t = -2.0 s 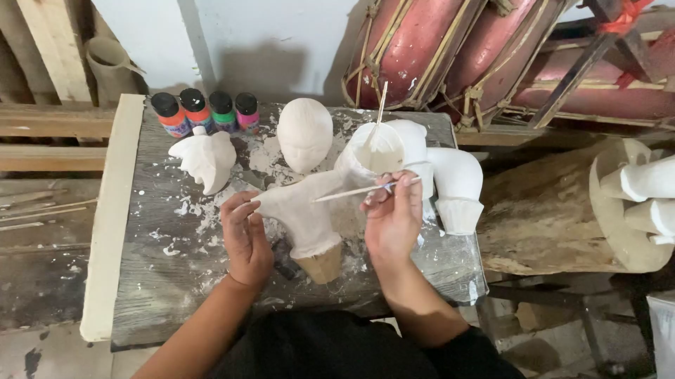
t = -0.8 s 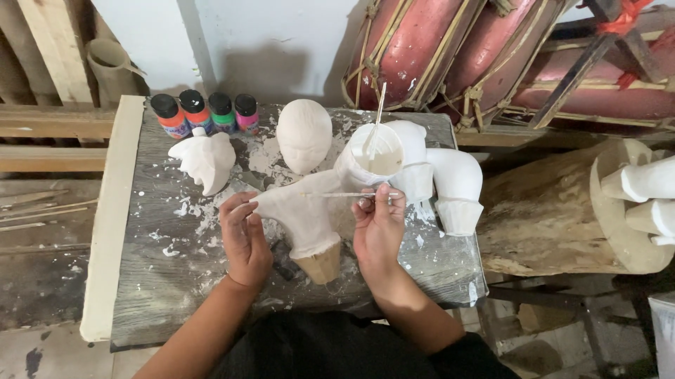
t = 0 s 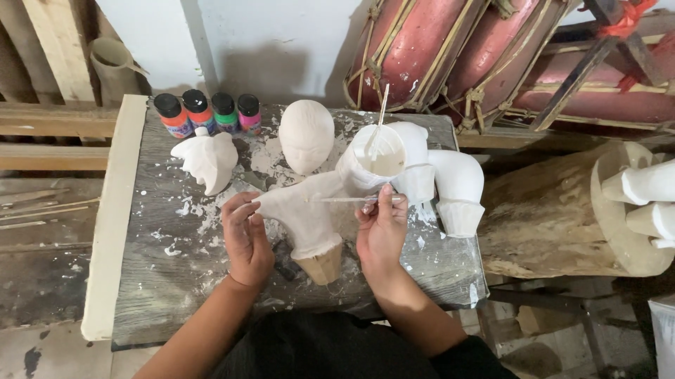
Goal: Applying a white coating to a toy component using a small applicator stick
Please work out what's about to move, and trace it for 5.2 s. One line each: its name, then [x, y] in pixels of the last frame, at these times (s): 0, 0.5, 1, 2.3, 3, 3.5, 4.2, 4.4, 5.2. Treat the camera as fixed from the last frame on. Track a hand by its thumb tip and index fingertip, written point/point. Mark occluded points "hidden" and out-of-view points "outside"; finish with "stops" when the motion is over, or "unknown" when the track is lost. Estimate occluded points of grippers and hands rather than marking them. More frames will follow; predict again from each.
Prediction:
thin applicator stick: [355, 199] [362, 199] [361, 202] [396, 173] [385, 202] [360, 234] [358, 235] [369, 223] [363, 235]
right hand: [391, 187]/[386, 201] [395, 186]/[392, 200] [392, 184]/[390, 203] [441, 170]/[432, 174] [433, 202]/[426, 192] [364, 238]/[379, 243] [361, 242]/[373, 250] [375, 228]/[385, 236] [362, 241]/[369, 247]

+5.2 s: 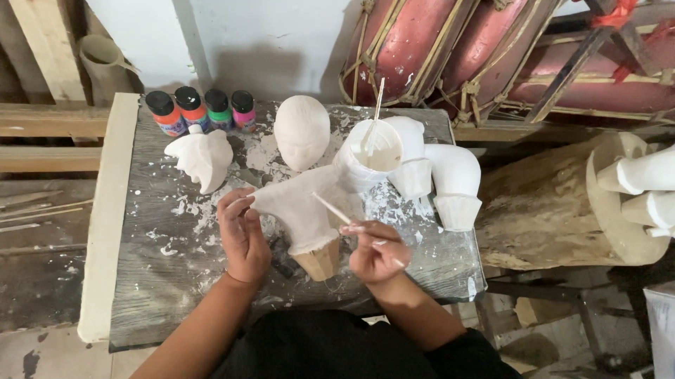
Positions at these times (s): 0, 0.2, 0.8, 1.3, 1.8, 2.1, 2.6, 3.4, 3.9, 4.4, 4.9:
thin applicator stick: [359, 230] [364, 220] [360, 225] [348, 230] [338, 237] [355, 223] [348, 229] [367, 219] [343, 237] [334, 242] [351, 221]
right hand: [358, 236]/[365, 242] [366, 224]/[375, 232] [360, 229]/[368, 237] [349, 237]/[357, 245] [336, 243]/[345, 251] [353, 230]/[355, 237] [347, 235]/[353, 244] [369, 227]/[375, 229] [344, 246]/[347, 247] [334, 253]/[332, 256] [353, 226]/[353, 223]

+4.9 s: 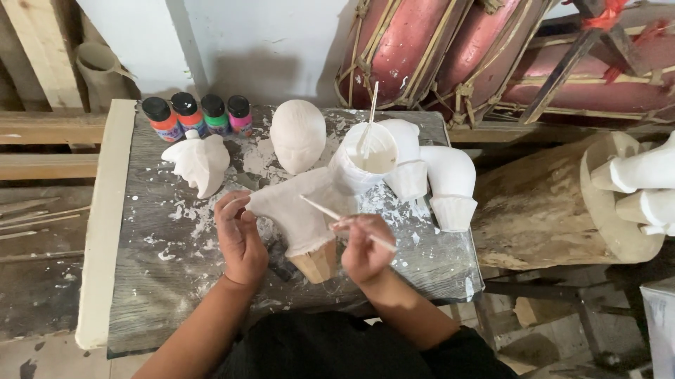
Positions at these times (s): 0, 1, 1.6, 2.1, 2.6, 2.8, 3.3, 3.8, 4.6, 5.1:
thin applicator stick: [348, 222] [375, 197] [354, 215] [350, 206] [407, 193] [420, 145] [390, 120] [376, 135] [377, 142] [370, 137]
left hand: [244, 213]/[246, 199] [243, 213]/[245, 199] [242, 213]/[243, 199] [246, 206]/[236, 193] [271, 223]/[240, 181] [278, 225]/[245, 179] [283, 226]/[248, 178] [286, 227]/[248, 176] [283, 221]/[242, 174] [283, 219]/[241, 172]
right hand: [351, 227]/[351, 224] [380, 198]/[375, 191] [354, 213]/[351, 210] [362, 204]/[356, 197] [410, 190]/[445, 181] [414, 137]/[450, 124] [389, 111]/[403, 104] [373, 135]/[377, 129] [370, 146]/[367, 147] [363, 142]/[359, 143]

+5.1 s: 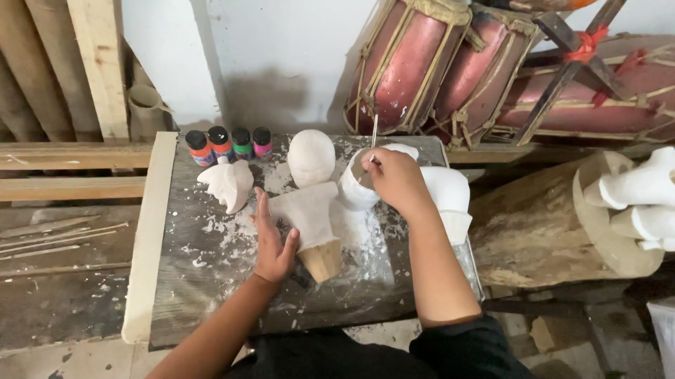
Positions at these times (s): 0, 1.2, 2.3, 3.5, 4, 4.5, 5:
thin applicator stick: [372, 161] [373, 176] [383, 165] [405, 168] [388, 203] [362, 212] [364, 213]
left hand: [299, 230]/[265, 191] [292, 233]/[256, 197] [289, 232]/[259, 198] [291, 232]/[263, 198] [291, 228]/[261, 197] [324, 259]/[287, 210] [335, 280]/[333, 249]
right hand: [366, 165]/[363, 166] [374, 172]/[370, 174] [377, 163]/[371, 160] [431, 153]/[422, 153] [420, 199]/[419, 194] [382, 210]/[383, 206] [382, 214]/[385, 212]

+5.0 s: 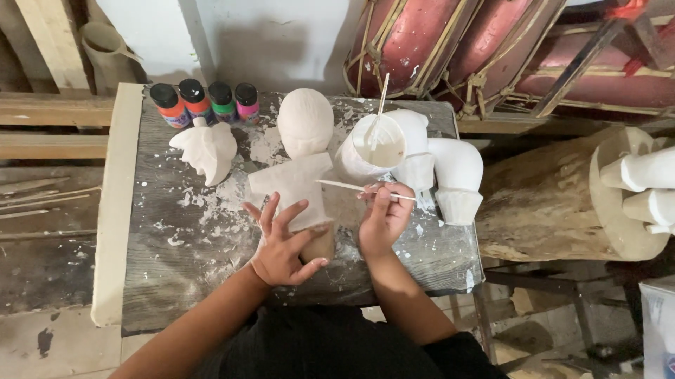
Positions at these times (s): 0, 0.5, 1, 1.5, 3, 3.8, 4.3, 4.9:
thin applicator stick: [366, 189] [372, 186] [362, 193] [357, 191] [360, 196] [361, 200] [374, 205] [374, 222]
white puppet torso with wooden base: [303, 203] [302, 204] [301, 216] [307, 220] stops
left hand: [331, 265]/[330, 230] [345, 278]/[335, 241] [331, 276]/[333, 252] [259, 206]/[252, 169] [283, 195]/[265, 158] [281, 194]/[262, 159] [297, 206]/[283, 166] [296, 202]/[265, 162]
right hand: [387, 192]/[390, 189] [403, 190]/[402, 183] [396, 192]/[392, 182] [387, 189]/[382, 184] [376, 184]/[378, 194] [378, 182]/[381, 198] [410, 211]/[403, 203] [383, 229]/[391, 226]

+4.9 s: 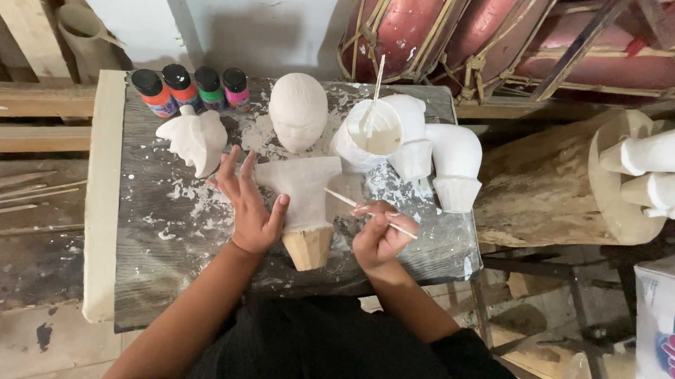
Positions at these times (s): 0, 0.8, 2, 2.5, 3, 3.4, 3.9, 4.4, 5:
thin applicator stick: [370, 213] [371, 214] [344, 227] [345, 227] [377, 203] [369, 189] [375, 194] [374, 198] [384, 201]
right hand: [380, 220]/[388, 217] [379, 221]/[383, 218] [345, 241]/[345, 234] [343, 239]/[341, 232] [392, 210]/[395, 198] [390, 183]/[387, 183] [402, 190]/[398, 184] [400, 200]/[398, 189] [406, 209]/[407, 196]

